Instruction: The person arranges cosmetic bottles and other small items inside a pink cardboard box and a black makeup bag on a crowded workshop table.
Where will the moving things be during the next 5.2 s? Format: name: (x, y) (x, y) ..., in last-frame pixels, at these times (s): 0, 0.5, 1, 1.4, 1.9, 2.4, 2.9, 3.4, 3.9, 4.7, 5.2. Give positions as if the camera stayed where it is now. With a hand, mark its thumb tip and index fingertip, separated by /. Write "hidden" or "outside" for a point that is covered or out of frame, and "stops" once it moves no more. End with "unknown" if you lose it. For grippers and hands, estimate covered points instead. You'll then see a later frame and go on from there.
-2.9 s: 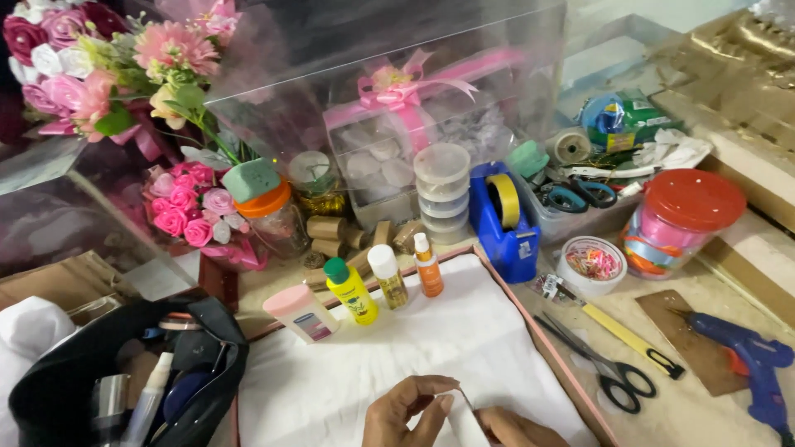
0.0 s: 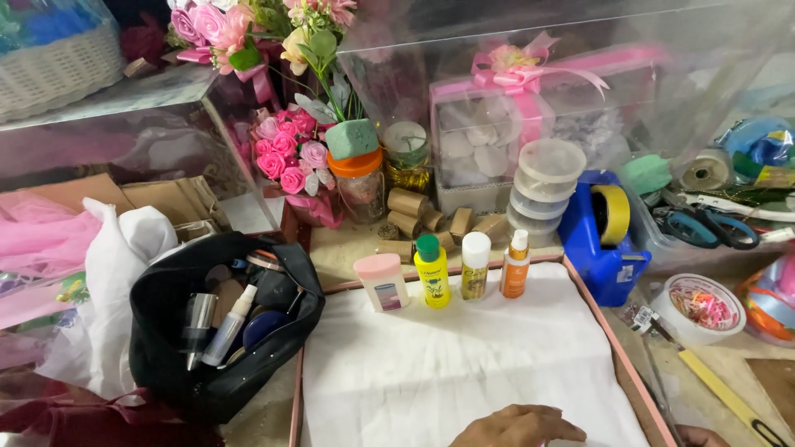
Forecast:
black-handled scissors: (666, 410) (663, 418) (658, 431) outside (611, 442) (620, 446) outside (692, 425) (698, 423) (698, 423) hidden
roll of white double-sided tape: (559, 443) (545, 438) (546, 429) (549, 436) (555, 446) outside (557, 444) (562, 439) (556, 439) (544, 434) (553, 439)
small piece of white tape: hidden hidden hidden hidden hidden hidden hidden hidden hidden (570, 407) (584, 348)
left hand: outside/(587, 435) outside/(571, 408) outside/(559, 393) outside/(567, 401) outside/(581, 418) outside/(584, 420) outside/(594, 412) outside/(587, 397) outside/(586, 399) outside/(569, 380) outside/(563, 424)

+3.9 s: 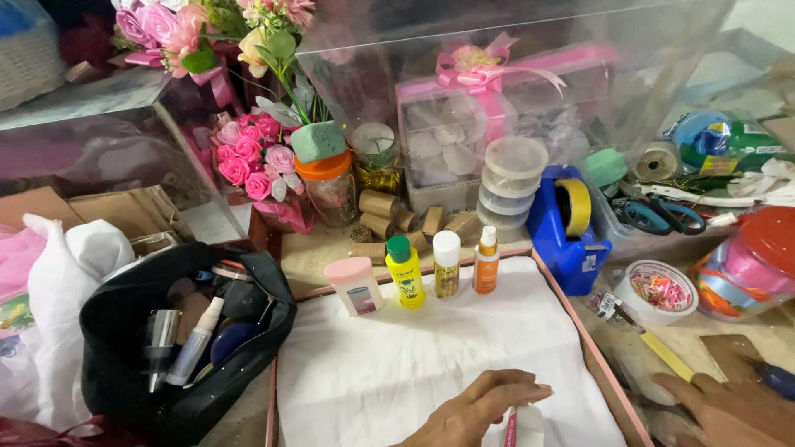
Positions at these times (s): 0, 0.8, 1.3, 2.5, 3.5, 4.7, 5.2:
roll of white double-sided tape: (524, 428) (512, 424) (525, 428) (506, 413) stops
small piece of white tape: hidden (540, 395) (551, 337) (460, 312) (460, 317) (462, 302) (478, 292)
left hand: outside/(551, 387) outside/(535, 370) outside/(534, 412) (448, 328)/(441, 317) (445, 332)/(448, 325) (466, 349)/(440, 320) (462, 346)/(443, 319)
right hand: (655, 433)/(649, 374) (543, 406)/(543, 404) (549, 344)/(536, 338) (469, 313)/(462, 313) (470, 316)/(471, 315) (474, 302)/(474, 302) (496, 295)/(492, 295)

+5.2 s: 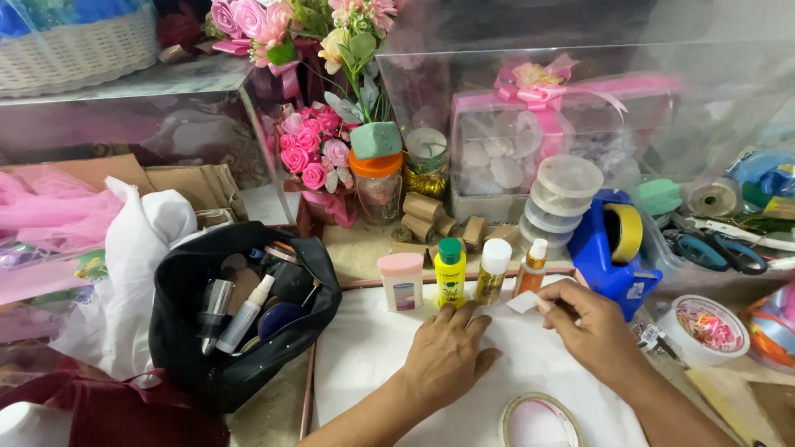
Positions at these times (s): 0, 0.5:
small piece of white tape: (523, 302) outside
left hand: (501, 353)/(483, 324) (515, 418)/(527, 393)
right hand: (541, 307)/(537, 306) outside

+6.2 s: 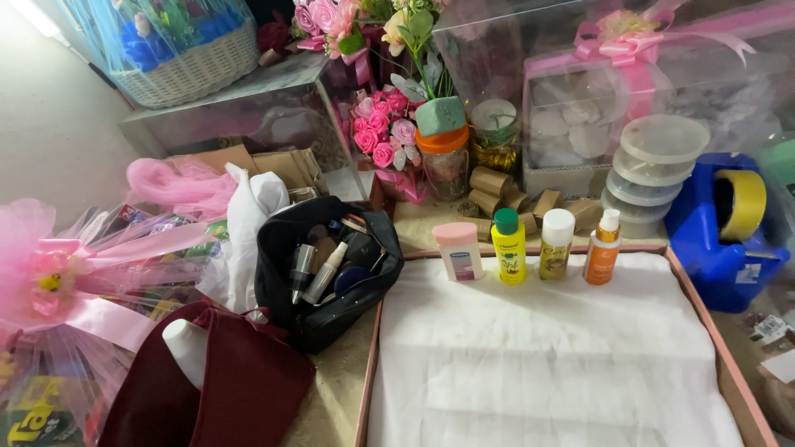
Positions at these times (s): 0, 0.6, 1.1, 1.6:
small piece of white tape: hidden hidden (727, 260) (656, 231)

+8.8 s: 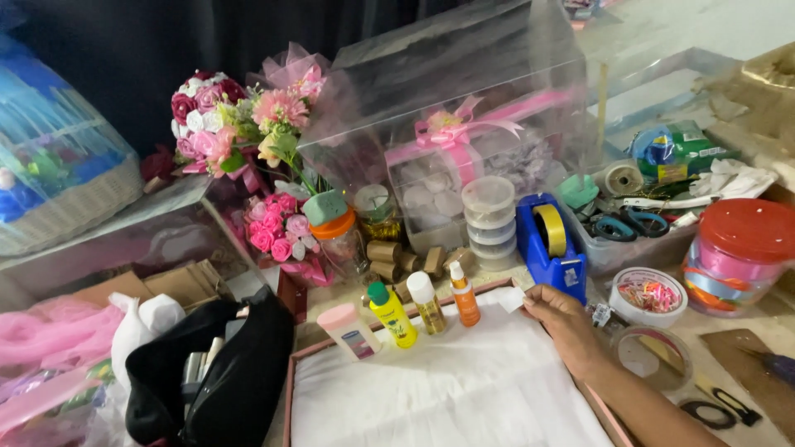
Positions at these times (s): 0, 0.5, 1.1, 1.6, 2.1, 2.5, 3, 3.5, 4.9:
small piece of white tape: (512, 299) (472, 353) (472, 354) (468, 364) (464, 370) (441, 355) (397, 386) (334, 403) (321, 370)
right hand: (524, 301)/(525, 305) (485, 350)/(483, 356) (484, 350)/(478, 354) (477, 362)/(474, 366) (480, 371)/(484, 378) (498, 349)/(498, 352) (406, 378)/(407, 379) (355, 400)/(349, 397) (379, 405)/(366, 400)

